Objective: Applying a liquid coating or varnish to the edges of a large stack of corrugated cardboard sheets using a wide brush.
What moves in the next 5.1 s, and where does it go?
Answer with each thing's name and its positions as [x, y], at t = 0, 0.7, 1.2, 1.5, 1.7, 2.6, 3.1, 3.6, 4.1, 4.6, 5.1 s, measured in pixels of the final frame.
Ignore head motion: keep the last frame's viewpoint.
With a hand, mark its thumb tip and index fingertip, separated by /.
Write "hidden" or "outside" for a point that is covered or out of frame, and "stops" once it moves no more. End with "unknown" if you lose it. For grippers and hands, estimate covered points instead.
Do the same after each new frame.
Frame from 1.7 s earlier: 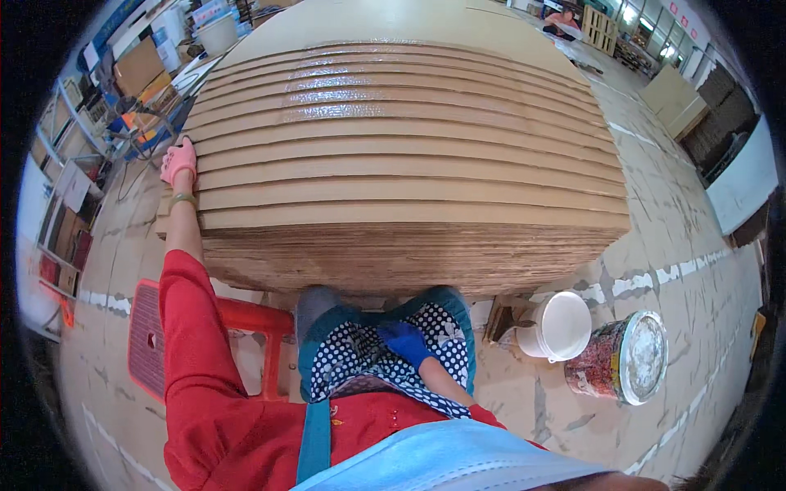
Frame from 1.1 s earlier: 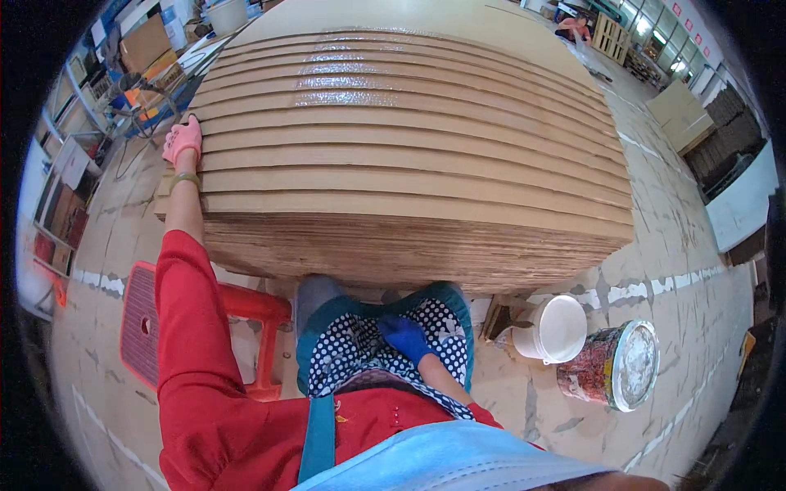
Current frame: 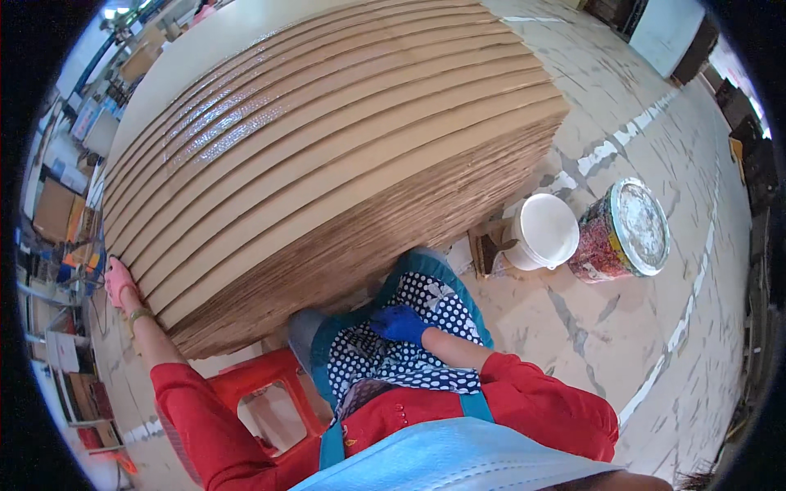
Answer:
right hand: [376, 327]/[376, 318] [371, 325]/[371, 317] [363, 307]/[363, 301] [357, 301]/[359, 298] [354, 298]/[355, 299] [356, 291]/[356, 292] [359, 301]/[361, 301] [367, 307]/[368, 304] [372, 302]/[368, 302] [366, 305]/[366, 304] [365, 305]/[362, 303]

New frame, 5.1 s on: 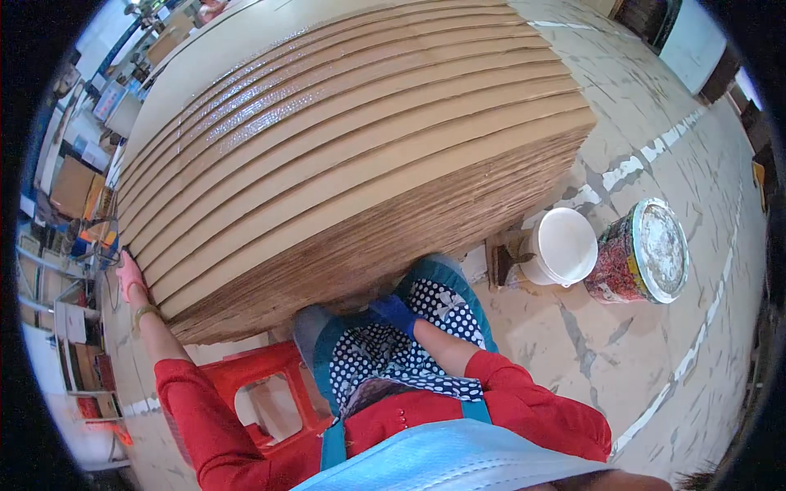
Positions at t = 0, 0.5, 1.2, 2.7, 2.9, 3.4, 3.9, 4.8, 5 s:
right hand: [371, 308]/[368, 306] [376, 310]/[375, 310] [370, 307]/[370, 307] [365, 302]/[365, 299] [366, 302]/[364, 304] [366, 308]/[364, 301] [370, 309]/[369, 308] [530, 272]/[528, 268] [530, 260]/[529, 256]

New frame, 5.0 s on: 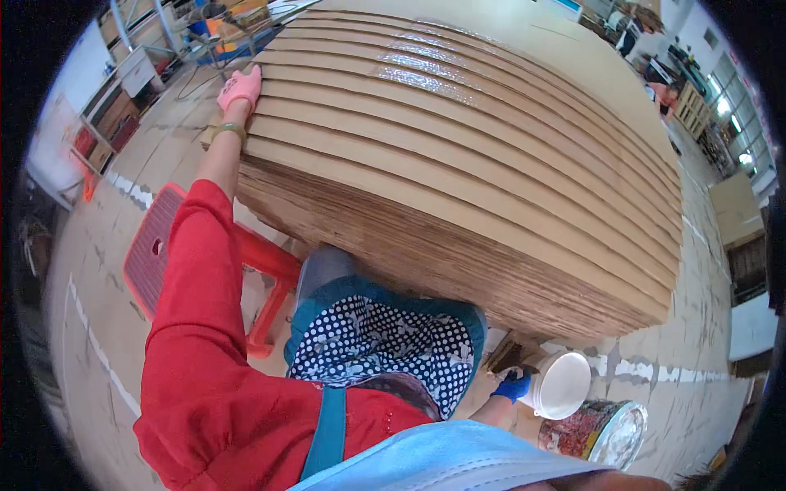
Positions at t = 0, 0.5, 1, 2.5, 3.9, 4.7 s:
wide wooden-handled brush: [507, 357] [507, 351] [496, 343] [552, 400] [562, 384] [584, 383]
left hand: [254, 66]/[235, 76] [244, 70]/[227, 78] [234, 70]/[231, 74] unknown
right hand: [527, 371]/[527, 368] [531, 353]/[529, 346] [504, 351]/[511, 343] [555, 425]/[549, 420] [562, 382]/[561, 384] [585, 404]/[581, 398]

